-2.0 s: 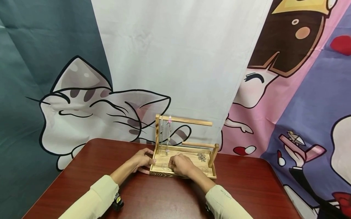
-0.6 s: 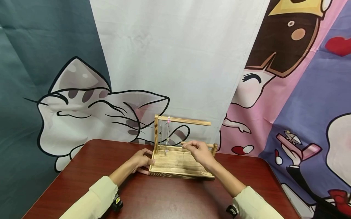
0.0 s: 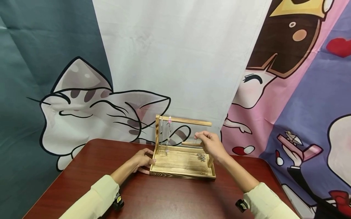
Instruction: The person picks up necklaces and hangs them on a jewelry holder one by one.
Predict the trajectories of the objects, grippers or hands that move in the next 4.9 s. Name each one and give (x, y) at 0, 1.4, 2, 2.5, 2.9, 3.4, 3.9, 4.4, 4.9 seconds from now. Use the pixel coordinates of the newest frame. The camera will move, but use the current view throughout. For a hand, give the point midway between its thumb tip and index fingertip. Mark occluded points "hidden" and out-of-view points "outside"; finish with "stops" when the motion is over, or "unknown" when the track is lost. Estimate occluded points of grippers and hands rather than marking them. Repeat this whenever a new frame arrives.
thin silver necklace: (192, 148) (206, 129) (214, 118) (218, 115) (212, 122) (206, 127) (197, 130) (187, 133) (179, 133)
right hand: (195, 137) (211, 111) (220, 99) (222, 95) (216, 105) (209, 109) (199, 113) (189, 116) (180, 118)

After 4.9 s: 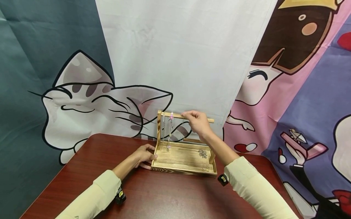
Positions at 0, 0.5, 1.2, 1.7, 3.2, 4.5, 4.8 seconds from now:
right hand: (182, 114) (178, 118) (182, 122) (183, 131) (186, 154) (194, 159) (190, 160)

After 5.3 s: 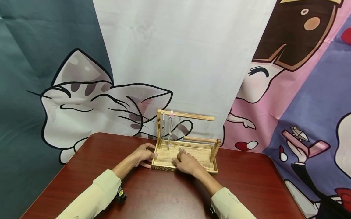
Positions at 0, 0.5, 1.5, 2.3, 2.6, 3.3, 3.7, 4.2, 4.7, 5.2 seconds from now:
chunky silver chain necklace: hidden (179, 154) (179, 153) (182, 155) (184, 156) (184, 156) (187, 155) (194, 147) (205, 141) (214, 129)
right hand: (174, 161) (184, 157) (184, 158) (188, 157) (191, 156) (188, 154) (192, 144) (199, 132) (212, 122) (220, 109)

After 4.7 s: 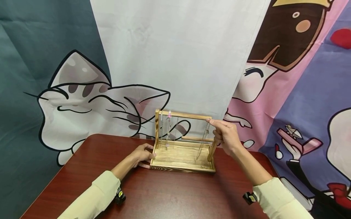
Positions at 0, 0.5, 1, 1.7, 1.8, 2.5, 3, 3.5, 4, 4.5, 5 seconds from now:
chunky silver chain necklace: (203, 140) (212, 129) (217, 115) (215, 115) (213, 116) (203, 123) (192, 129) (184, 132) stops
right hand: (209, 122) (217, 109) (226, 92) (222, 93) (220, 95) (207, 102) (195, 110) (186, 117) (184, 122) (187, 128) (189, 140)

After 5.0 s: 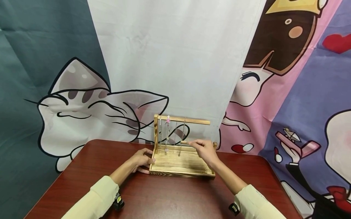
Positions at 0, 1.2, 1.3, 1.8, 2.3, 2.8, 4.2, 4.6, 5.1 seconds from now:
fine pendant necklace: (203, 172) hidden hidden hidden hidden hidden hidden hidden (187, 163)
right hand: (188, 144) (194, 174) (194, 175) (188, 169) (181, 166) (172, 167) (192, 161) (192, 160) (189, 160)

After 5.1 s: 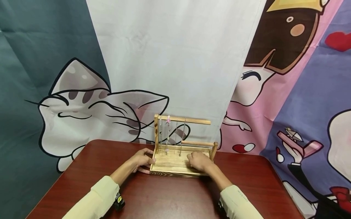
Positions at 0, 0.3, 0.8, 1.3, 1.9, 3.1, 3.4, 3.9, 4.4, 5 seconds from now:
fine pendant necklace: (188, 163) (188, 163) (189, 164) (189, 163) (190, 162) (194, 149) (194, 146) (202, 138) (206, 130) (211, 124)
right hand: (190, 160) (188, 162) (188, 164) (192, 160) (189, 157) (197, 136) (198, 132) (205, 122) (211, 112) (215, 107)

